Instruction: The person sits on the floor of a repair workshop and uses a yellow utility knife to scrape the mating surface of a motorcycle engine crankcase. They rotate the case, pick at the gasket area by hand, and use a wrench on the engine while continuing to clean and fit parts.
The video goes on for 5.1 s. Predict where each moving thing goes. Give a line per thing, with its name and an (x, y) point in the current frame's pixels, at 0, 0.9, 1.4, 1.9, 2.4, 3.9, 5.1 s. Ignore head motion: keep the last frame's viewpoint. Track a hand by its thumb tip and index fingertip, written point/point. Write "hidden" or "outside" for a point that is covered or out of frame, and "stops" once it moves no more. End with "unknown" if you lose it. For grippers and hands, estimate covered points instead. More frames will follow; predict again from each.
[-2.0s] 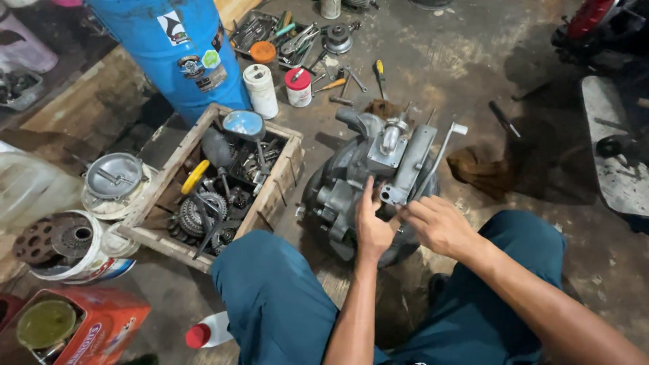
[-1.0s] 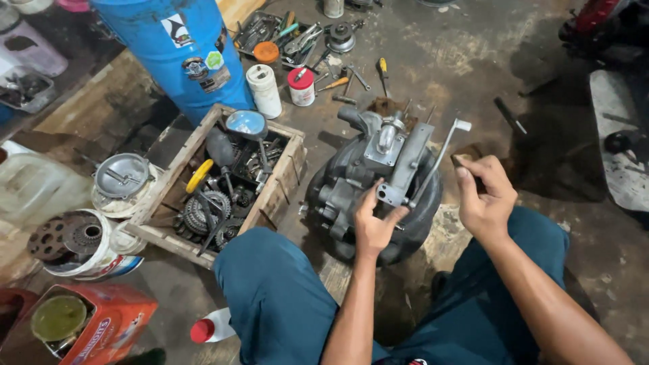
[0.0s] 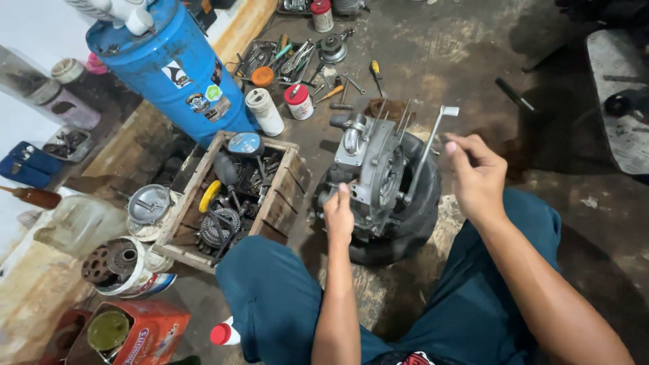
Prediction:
grey metal engine crankcase with kick lever: (371, 170) (372, 169) (372, 169) (374, 160) (370, 154) stops
small dark grey sharpening stone: (452, 139) (473, 137) (461, 114) (429, 120) (423, 128) hidden (433, 124)
left hand: (344, 186)/(354, 184) (310, 180)/(317, 172) (334, 117)/(339, 120) (377, 172)/(361, 149) (368, 172)/(352, 152) stops
right hand: (449, 146)/(444, 140) (462, 141)/(462, 135) (449, 126)/(453, 116) (419, 132)/(419, 125) (413, 134)/(417, 128) (402, 144)/(397, 135) (429, 139)/(424, 125)

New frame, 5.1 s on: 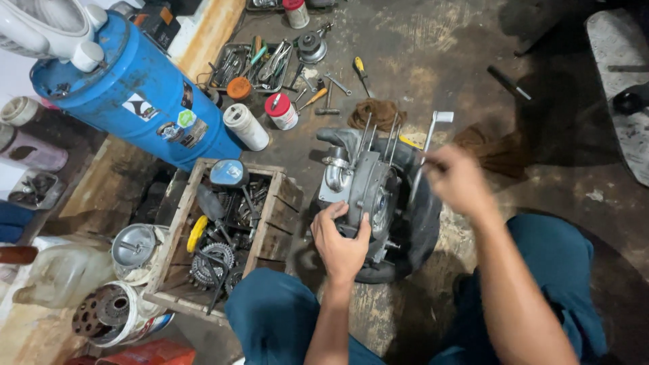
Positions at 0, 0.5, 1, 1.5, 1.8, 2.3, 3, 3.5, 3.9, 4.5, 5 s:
grey metal engine crankcase with kick lever: (365, 193) (368, 198) (364, 190) (359, 198) (356, 199) (366, 191) (358, 195) (364, 208) (364, 208) (364, 208) (365, 197)
yellow utility knife: (411, 142) (411, 142) (411, 142) (411, 142) (430, 143) (498, 132) (470, 147) (452, 126) (482, 118) (463, 124) (434, 146)
small dark grey sharpening stone: (432, 162) (482, 148) (472, 195) (470, 207) (469, 215) (468, 227) stops
left hand: (365, 216)/(342, 203) (368, 217)/(348, 198) (438, 194)/(435, 183) (441, 168)/(441, 159) (432, 173)/(432, 164) (426, 177)/(432, 173) (416, 214)/(414, 209) (292, 239)/(292, 247) (298, 238)/(296, 241) (297, 217)/(296, 206) (348, 207)/(340, 194)
right hand: (428, 170)/(421, 154) (484, 149)/(484, 136) (470, 212)/(465, 206) (421, 150)/(419, 141) (432, 153)/(435, 143) (470, 152)/(471, 147) (434, 165)/(439, 158) (420, 145)/(430, 139) (438, 111)/(453, 109) (434, 119)/(438, 118) (410, 157)/(408, 150)

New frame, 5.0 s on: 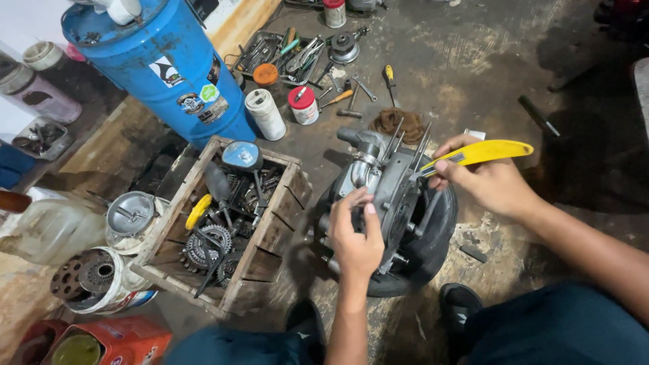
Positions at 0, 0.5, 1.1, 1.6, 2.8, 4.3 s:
grey metal engine crankcase with kick lever: (383, 201) (389, 195) (388, 194) (391, 197) (395, 199) (397, 198)
yellow utility knife: (477, 154) (476, 148) (452, 180) (477, 180) (434, 182) (431, 184)
left hand: (367, 207)/(361, 192) (399, 210)/(377, 181) (369, 208)/(354, 182) (365, 209)/(363, 179) (381, 202)/(380, 182) (384, 187)/(393, 177)
right hand: (440, 166)/(439, 159) (437, 167)/(433, 155) (422, 193)/(419, 182) (436, 185)/(442, 176) (417, 191)/(414, 183) (409, 192)/(411, 185)

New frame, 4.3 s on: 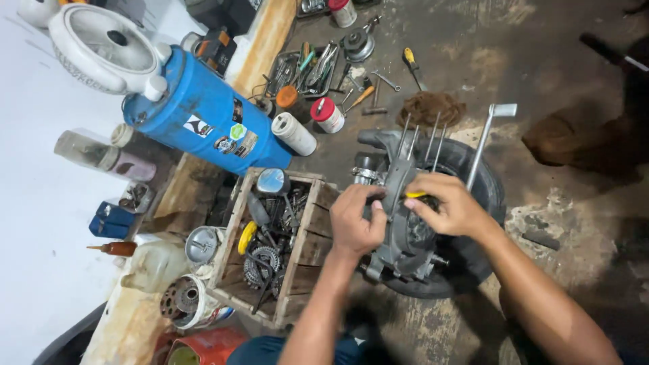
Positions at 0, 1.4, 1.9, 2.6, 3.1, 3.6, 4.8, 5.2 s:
left hand: (375, 202)/(381, 191) (387, 223)/(387, 209) (386, 223)/(386, 204) (385, 223)/(386, 204) (385, 223)/(387, 209) stops

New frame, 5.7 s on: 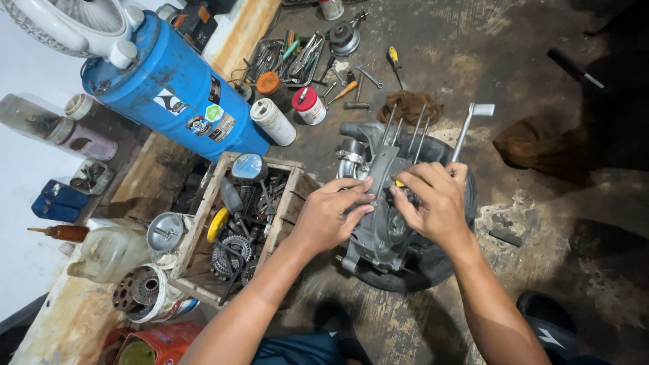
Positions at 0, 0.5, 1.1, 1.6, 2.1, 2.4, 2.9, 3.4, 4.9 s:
yellow utility knife: (402, 184) (401, 183) (422, 179) (411, 195) (407, 194) (406, 191) (405, 187) (403, 187) (399, 196)
left hand: (368, 210)/(369, 194) (368, 210)/(369, 196) (384, 189)/(373, 180) (372, 196)/(374, 184) (374, 211)/(371, 195) stops
right hand: (392, 190)/(396, 179) (391, 190)/(396, 180) (413, 180)/(412, 175) (394, 190)/(391, 189) (393, 192)/(393, 187) (393, 190)/(393, 186) (393, 192)/(394, 188) (394, 190)/(393, 184) (391, 199)/(392, 192)

